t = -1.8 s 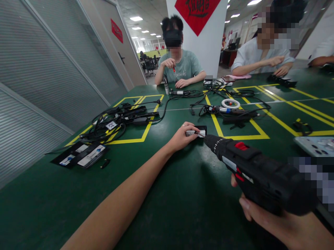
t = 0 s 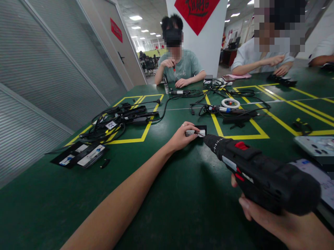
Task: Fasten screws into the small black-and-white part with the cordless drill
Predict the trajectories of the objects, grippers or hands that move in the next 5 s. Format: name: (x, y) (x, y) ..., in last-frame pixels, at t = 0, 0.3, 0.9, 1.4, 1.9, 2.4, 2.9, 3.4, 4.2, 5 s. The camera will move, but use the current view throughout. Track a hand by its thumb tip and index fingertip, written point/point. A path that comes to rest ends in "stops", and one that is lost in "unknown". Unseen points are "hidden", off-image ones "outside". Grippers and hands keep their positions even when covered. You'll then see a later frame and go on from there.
black and red cordless drill: hidden hidden (256, 180) (257, 181) (256, 180) (260, 189) hidden hidden (257, 175) (251, 176)

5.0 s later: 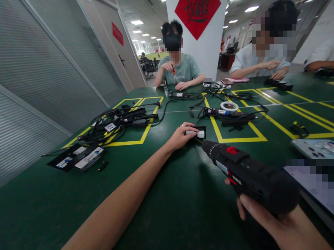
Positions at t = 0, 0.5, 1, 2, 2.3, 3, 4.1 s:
black and red cordless drill: (249, 179) (245, 182) (241, 184) (248, 180) stops
right hand: (240, 199)/(240, 204) (237, 204)/(236, 208) (232, 205)/(226, 205) (231, 205)/(241, 228) (230, 205)/(247, 232) (230, 207)/(240, 221) (230, 206)/(250, 235)

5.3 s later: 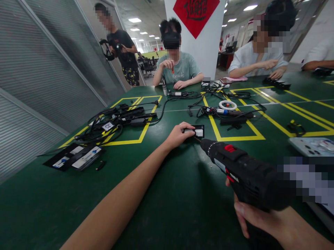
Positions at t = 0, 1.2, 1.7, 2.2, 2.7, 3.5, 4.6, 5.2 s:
right hand: (227, 203)/(248, 232) (230, 199)/(243, 230) (231, 198)/(232, 220) (231, 198)/(230, 220) (230, 199)/(235, 219) (230, 199)/(224, 205) (232, 199)/(227, 211) (231, 198)/(227, 213)

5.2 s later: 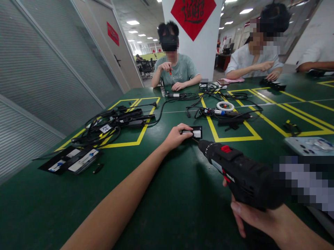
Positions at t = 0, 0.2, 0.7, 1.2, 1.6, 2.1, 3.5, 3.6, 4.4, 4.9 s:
right hand: (228, 199)/(225, 214) (228, 199)/(220, 197) (227, 200)/(227, 212) (227, 201)/(223, 206) (228, 199)/(233, 221) (229, 201)/(241, 231) (228, 199)/(228, 212) (229, 199)/(220, 195) (226, 199)/(219, 197) (228, 198)/(224, 213)

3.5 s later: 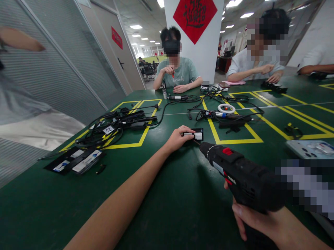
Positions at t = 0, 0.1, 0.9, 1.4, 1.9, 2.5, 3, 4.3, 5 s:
right hand: (230, 202)/(229, 215) (230, 202)/(221, 198) (228, 202)/(221, 200) (230, 200)/(225, 215) (229, 202)/(219, 201) (230, 201)/(226, 220) (229, 202)/(220, 198) (229, 200)/(220, 190) (230, 201)/(222, 185)

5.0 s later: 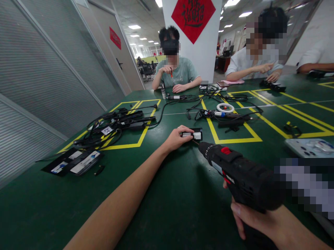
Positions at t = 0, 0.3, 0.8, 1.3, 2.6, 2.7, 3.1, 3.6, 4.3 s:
right hand: (228, 201)/(221, 185) (229, 201)/(222, 200) (229, 201)/(227, 217) (229, 201)/(239, 231) (228, 200)/(240, 231) (229, 201)/(238, 229) (230, 201)/(245, 237) (228, 201)/(240, 232) (229, 202)/(242, 236)

